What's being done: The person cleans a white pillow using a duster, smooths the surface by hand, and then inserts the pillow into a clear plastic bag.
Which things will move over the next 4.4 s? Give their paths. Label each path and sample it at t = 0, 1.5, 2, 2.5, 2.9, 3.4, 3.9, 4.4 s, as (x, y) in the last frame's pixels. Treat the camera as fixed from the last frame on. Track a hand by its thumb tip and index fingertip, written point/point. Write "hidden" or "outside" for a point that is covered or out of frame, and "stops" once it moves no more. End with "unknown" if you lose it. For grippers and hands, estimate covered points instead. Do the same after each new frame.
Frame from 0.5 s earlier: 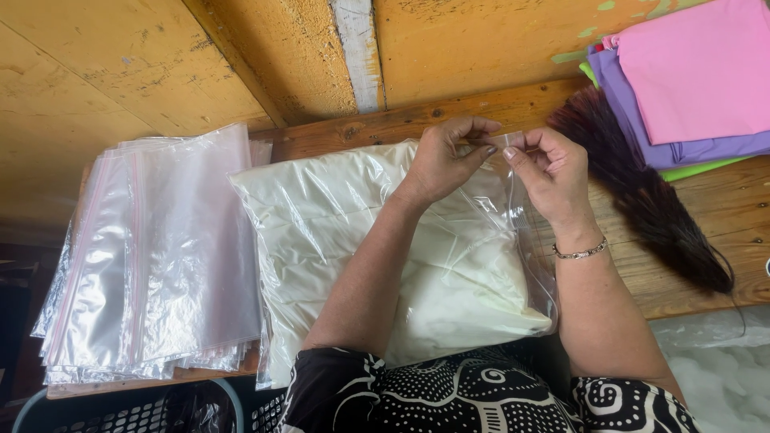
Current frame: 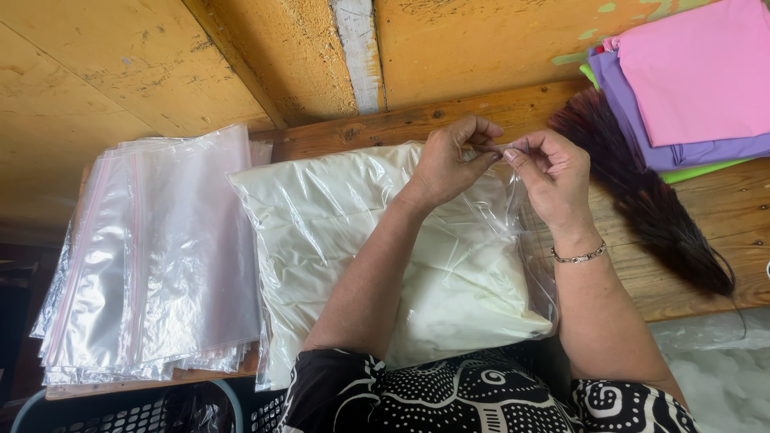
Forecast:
left hand: (499, 157)/(503, 135) (489, 139)/(487, 133) (489, 153)/(490, 150) (499, 143)/(500, 148) (492, 136)/(494, 139) (491, 161)/(484, 146) (487, 162)/(477, 133) (489, 156)/(491, 131)
right hand: (507, 148)/(512, 141) (496, 163)/(500, 165) (493, 166)/(499, 164) (490, 166)/(497, 156) (497, 160)/(500, 160) (495, 175)/(497, 171) (497, 172)/(501, 173) (493, 166)/(496, 167)

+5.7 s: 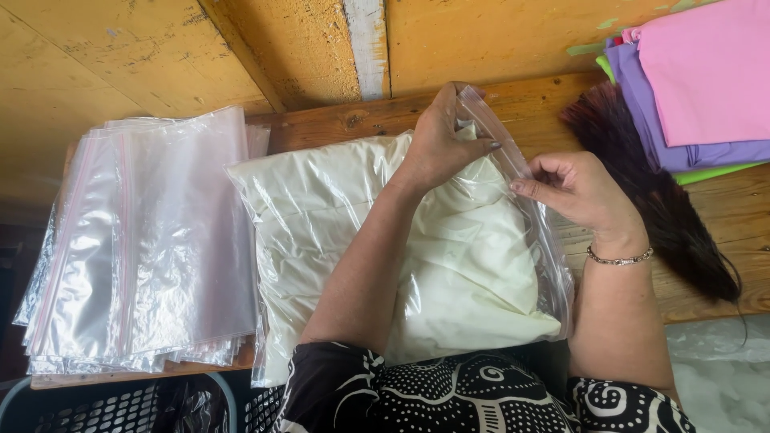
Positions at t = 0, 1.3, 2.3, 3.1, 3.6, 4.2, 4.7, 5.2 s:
left hand: (498, 146)/(483, 94) (500, 169)/(495, 104) (468, 141)/(471, 102) (466, 142)/(469, 106) (479, 154)/(486, 116) (482, 154)/(493, 120) (482, 152)/(495, 122) (476, 164)/(482, 115)
right hand: (507, 185)/(518, 188) (503, 171)/(508, 174) (500, 187)/(507, 194) (498, 188)/(496, 185) (495, 170)/(498, 172) (493, 169)/(496, 169) (490, 168)/(494, 166) (487, 180)/(492, 179)

